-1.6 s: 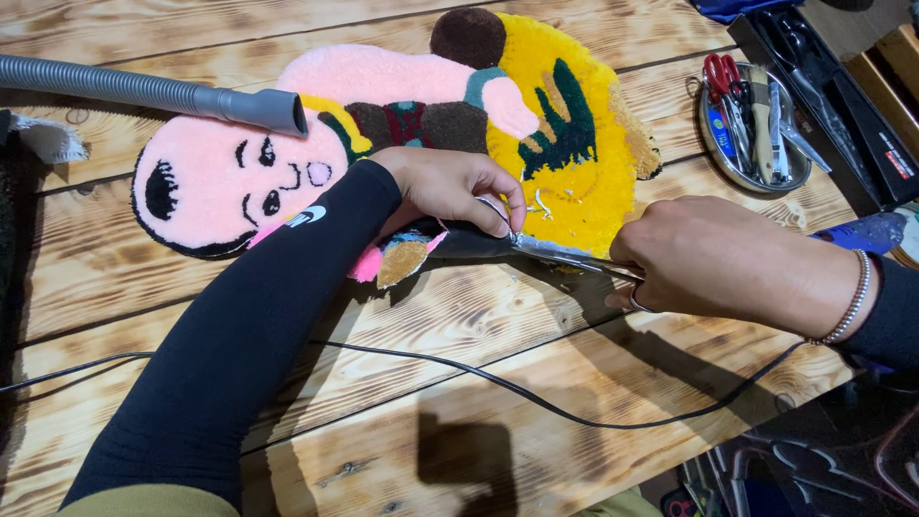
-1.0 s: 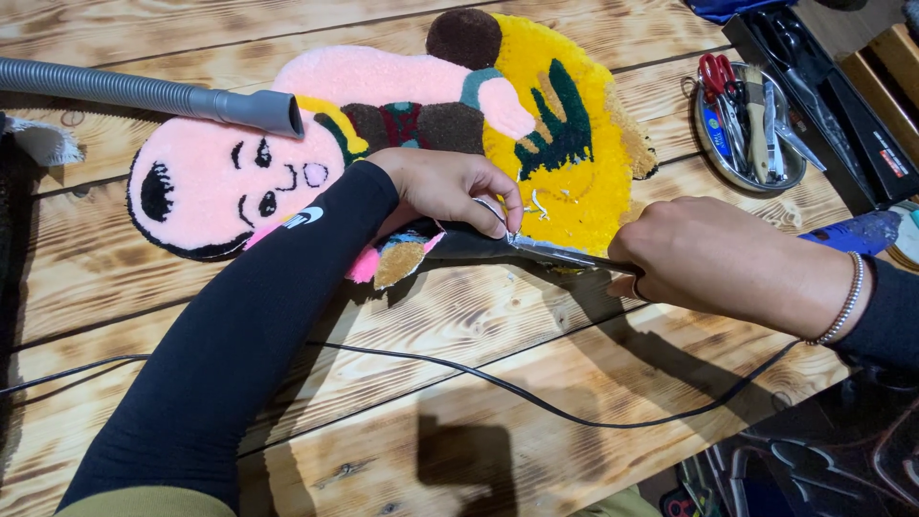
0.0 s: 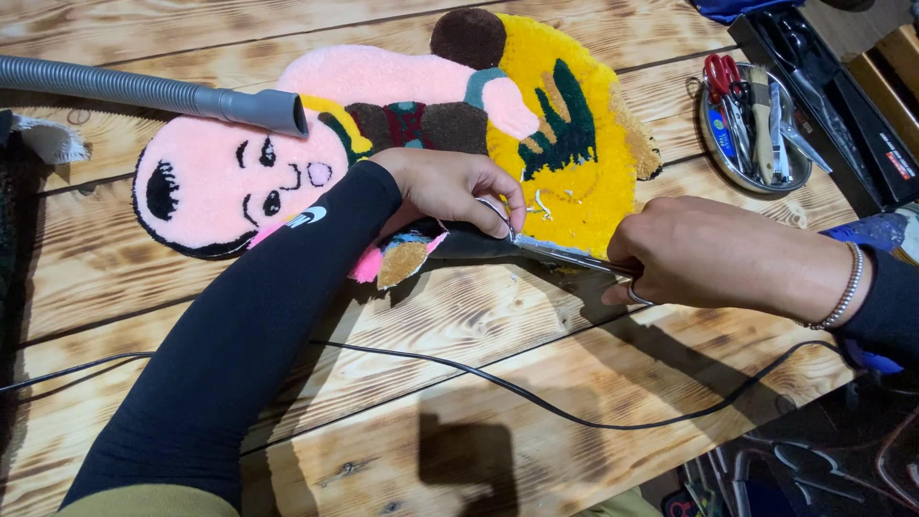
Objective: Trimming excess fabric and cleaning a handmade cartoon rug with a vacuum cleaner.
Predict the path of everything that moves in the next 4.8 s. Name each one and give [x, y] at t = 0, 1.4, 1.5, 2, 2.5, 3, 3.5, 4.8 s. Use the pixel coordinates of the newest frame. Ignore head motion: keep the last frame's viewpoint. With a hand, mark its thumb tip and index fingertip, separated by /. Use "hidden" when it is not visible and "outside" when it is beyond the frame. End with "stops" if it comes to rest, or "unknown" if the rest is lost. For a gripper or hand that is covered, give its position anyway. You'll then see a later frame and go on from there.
tufted cartoon child rug: [416, 136] [429, 133] [427, 133] [427, 118] [443, 143] [461, 148] [461, 152] [446, 143]
silver metal scissors: [586, 263] [544, 162] [556, 155] [592, 135] [614, 120] [580, 138] stops
left hand: [504, 238]/[518, 236] [510, 233]/[513, 210] [510, 235]/[512, 214] [503, 198]/[500, 182] [516, 266]/[510, 238] [516, 266]/[505, 231] [513, 233]/[507, 223] [510, 228]/[504, 217]
right hand: [607, 311]/[636, 283] [538, 203]/[547, 213] [549, 191]/[549, 197] [574, 186]/[602, 193] [603, 183]/[617, 176] [557, 203]/[562, 172] [572, 258]/[574, 228] [538, 239]/[540, 206]

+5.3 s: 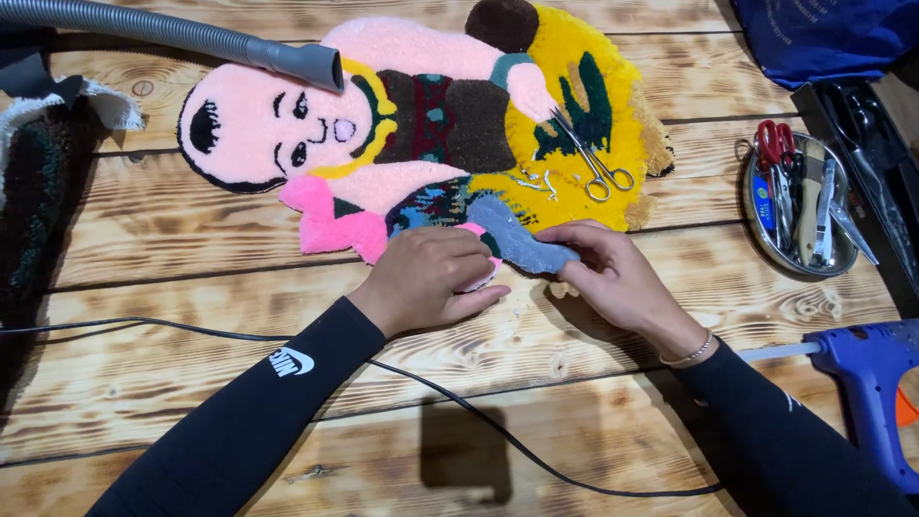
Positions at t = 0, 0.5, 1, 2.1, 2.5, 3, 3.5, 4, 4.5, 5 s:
tufted cartoon child rug: [435, 139] [429, 140] [427, 147] [424, 141] [422, 141] [420, 137] [414, 141] [415, 141] [418, 148] [450, 187]
left hand: [502, 294]/[478, 278] [485, 283]/[504, 244] [493, 327]/[513, 299] [474, 306]/[472, 268] [448, 302]/[438, 259] [435, 304]/[420, 267] [439, 306]/[424, 270] [438, 303]/[423, 270] [436, 297]/[416, 269] [380, 231]/[374, 231]
right hand: [551, 264]/[537, 240] [540, 275]/[538, 248] [564, 276]/[558, 258] [506, 298]/[508, 279] [554, 256]/[558, 251] [510, 290]/[518, 280] [545, 271]/[541, 255] [560, 273]/[559, 266] [547, 202]/[541, 196] [488, 163]/[480, 145]

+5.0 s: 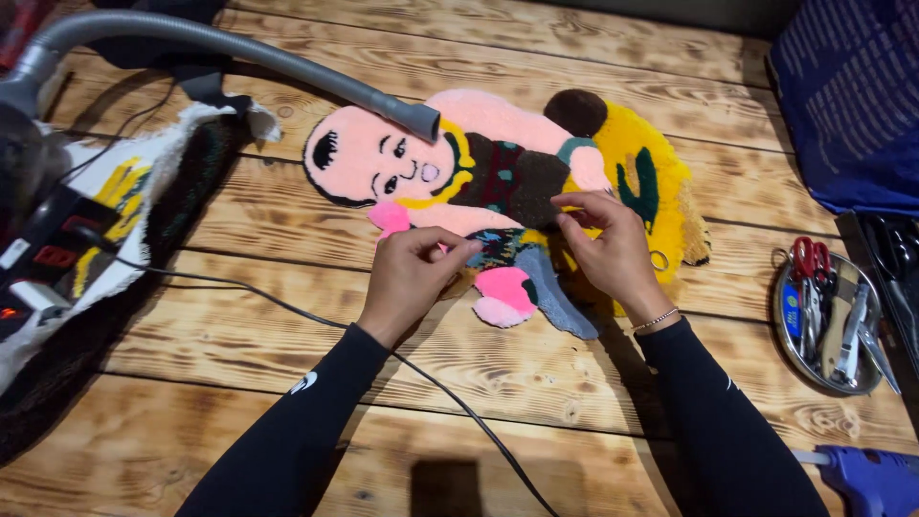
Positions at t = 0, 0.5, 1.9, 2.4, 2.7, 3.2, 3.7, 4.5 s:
red handheld vacuum cleaner with grey hose: [22, 151] [22, 151] [166, 315] [282, 315] [297, 302] [310, 286] [327, 284] [320, 289]
left hand: [469, 250]/[464, 252] [272, 198]/[275, 182] [75, 294]/[57, 320] [247, 284]/[182, 304] [267, 273]/[203, 285] [283, 255]/[238, 276] [309, 263]/[258, 287] [304, 259]/[257, 285]
right hand: [561, 215]/[557, 202] [418, 186]/[414, 186] [603, 247]/[597, 232] [645, 235]/[645, 229] [605, 247]/[604, 247] [584, 224]/[587, 222] [647, 214]/[651, 208] [617, 292]/[618, 286]

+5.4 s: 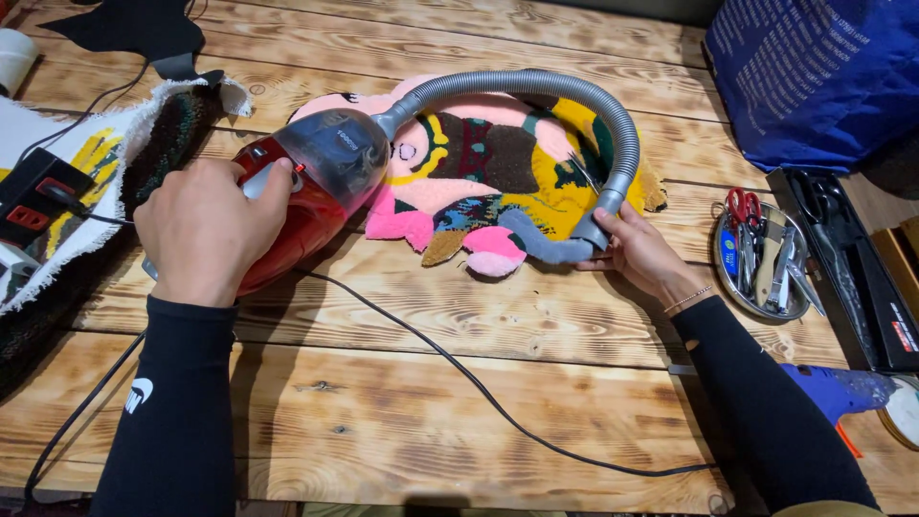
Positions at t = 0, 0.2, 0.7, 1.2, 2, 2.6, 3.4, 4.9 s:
red handheld vacuum cleaner with grey hose: [294, 194] [299, 193] [295, 193] [304, 191] [305, 200] [302, 204] [303, 204] [214, 195]
left hand: [285, 168]/[247, 186] [292, 168]/[248, 189] [293, 172]/[233, 182] [299, 166]/[243, 185] [302, 175]/[255, 194] [297, 174]/[246, 186] [295, 172]/[245, 185] [172, 155]/[151, 201]
right hand: [601, 212]/[592, 204] [625, 210]/[612, 213] [601, 297]/[600, 275] [523, 290]/[533, 271] [596, 224]/[600, 204] [575, 265]/[580, 236] [568, 240]/[584, 218] [598, 91]/[624, 61]

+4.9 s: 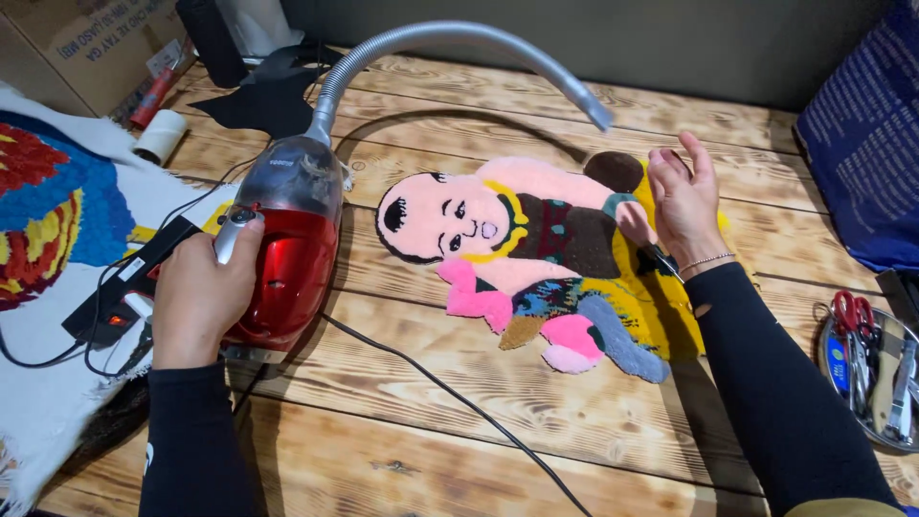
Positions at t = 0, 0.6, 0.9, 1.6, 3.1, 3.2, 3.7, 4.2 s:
tufted cartoon child rug: [553, 258] [553, 258] [553, 258] [542, 271] [561, 250] [561, 249] [587, 226] [597, 196]
silver metal scissors: [666, 266] [654, 269] [652, 271] [647, 277] [636, 311] [642, 307] [681, 273] [680, 218]
red handheld vacuum cleaner with grey hose: [280, 247] [282, 250] [262, 266] stops
left hand: [255, 223]/[230, 262] [267, 224]/[222, 203] [388, 237]/[362, 205] [489, 307]/[457, 253] [521, 352]/[518, 298] [514, 347]/[522, 299] [559, 282]/[566, 267] [584, 251]/[584, 249]
right hand: [657, 162]/[683, 133] [648, 283]/[658, 256] [641, 283]/[646, 254] [640, 288]/[650, 258] [663, 351]/[670, 331] [661, 349]/[670, 330] [673, 329]/[668, 315] [656, 299]/[667, 273]

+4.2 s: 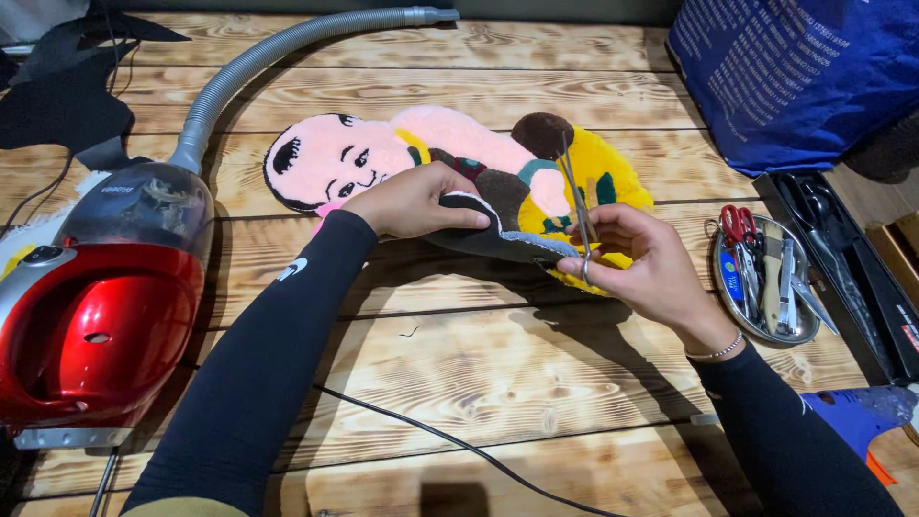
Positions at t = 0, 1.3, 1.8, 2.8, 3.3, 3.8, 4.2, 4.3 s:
tufted cartoon child rug: [474, 184] [465, 199] [460, 205] [434, 207] [448, 195] [457, 194] stops
silver metal scissors: [582, 215] [544, 252] [538, 289] [612, 295] [538, 350] [529, 334] stops
left hand: [484, 225]/[485, 220] [469, 294]/[477, 270] [433, 287]/[451, 293] [474, 285]/[477, 277] [492, 254]/[497, 252] [502, 243]/[513, 248] stops
right hand: [569, 267]/[576, 234] [541, 294]/[542, 273] [529, 331]/[537, 304] [591, 327]/[586, 333] [516, 390]/[515, 400] [508, 375]/[510, 386] [504, 369]/[501, 383] [503, 368]/[498, 381]

